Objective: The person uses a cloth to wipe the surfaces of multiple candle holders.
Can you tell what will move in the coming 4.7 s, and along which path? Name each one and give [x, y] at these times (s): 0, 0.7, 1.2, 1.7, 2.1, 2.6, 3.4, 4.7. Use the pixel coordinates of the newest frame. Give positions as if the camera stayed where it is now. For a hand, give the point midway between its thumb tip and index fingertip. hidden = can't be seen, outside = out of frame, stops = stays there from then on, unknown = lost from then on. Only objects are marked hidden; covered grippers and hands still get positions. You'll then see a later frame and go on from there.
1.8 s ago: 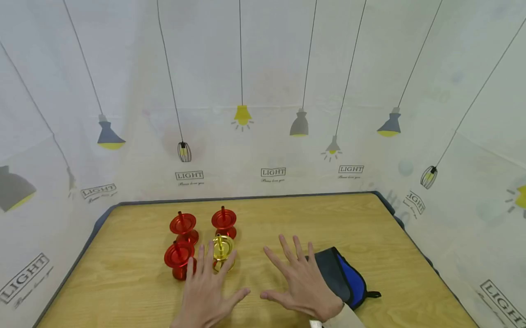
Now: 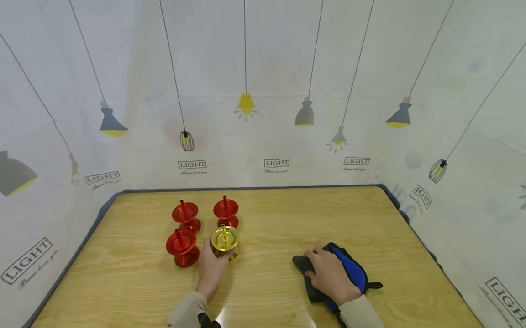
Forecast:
gold candle holder: [225, 242] [256, 248] [250, 251] [254, 264] [255, 270] [260, 252] [262, 262] [257, 257]
dark gray and blue cloth: [330, 274] [295, 257] [276, 256] [276, 267] [277, 270] [282, 261] stops
left hand: [229, 239] [261, 245] [258, 247] [262, 259] [260, 261] [265, 250] [268, 252] [263, 248]
right hand: [302, 261] [296, 229] [277, 230] [273, 240] [274, 244] [283, 233] [283, 233] [278, 230]

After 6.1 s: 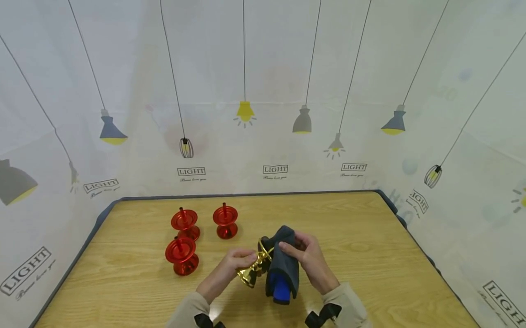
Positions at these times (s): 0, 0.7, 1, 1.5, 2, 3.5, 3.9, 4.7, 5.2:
gold candle holder: [258, 262] [257, 252] [258, 263] [259, 250] [261, 257] [261, 258] [262, 250] stops

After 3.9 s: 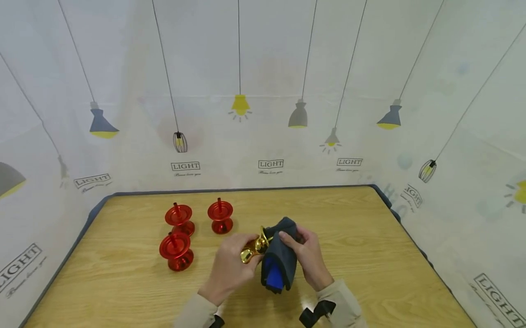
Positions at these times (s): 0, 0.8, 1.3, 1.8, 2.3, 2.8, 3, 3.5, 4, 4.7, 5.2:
gold candle holder: [258, 246] [256, 250] [259, 248] [257, 260] [259, 248] [256, 257] [259, 260] [261, 248] [252, 249] stops
dark gray and blue cloth: [279, 254] [280, 256] [280, 256] [281, 263] [278, 257] [281, 262] [283, 264] [281, 259] [284, 246] [269, 248] [276, 250]
right hand: [279, 228] [278, 230] [280, 229] [278, 235] [279, 229] [278, 236] [280, 237] [282, 230] [285, 225] [262, 230] [267, 228]

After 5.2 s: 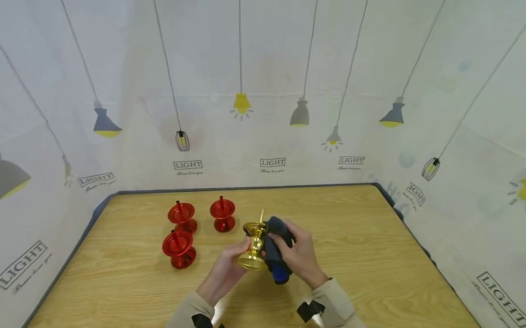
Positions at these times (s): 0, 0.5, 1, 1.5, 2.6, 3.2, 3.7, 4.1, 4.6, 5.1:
left hand: [258, 235] [261, 241] [258, 242] [262, 242] [267, 242] [262, 242] [265, 239] [261, 238] stops

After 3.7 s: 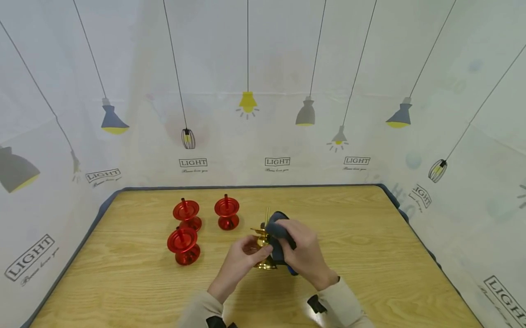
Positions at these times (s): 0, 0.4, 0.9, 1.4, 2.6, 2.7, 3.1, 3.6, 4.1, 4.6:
dark gray and blue cloth: [279, 241] [281, 241] [280, 238] [278, 240] [285, 244] [287, 245] [280, 236] [290, 243] [283, 239] [287, 241]

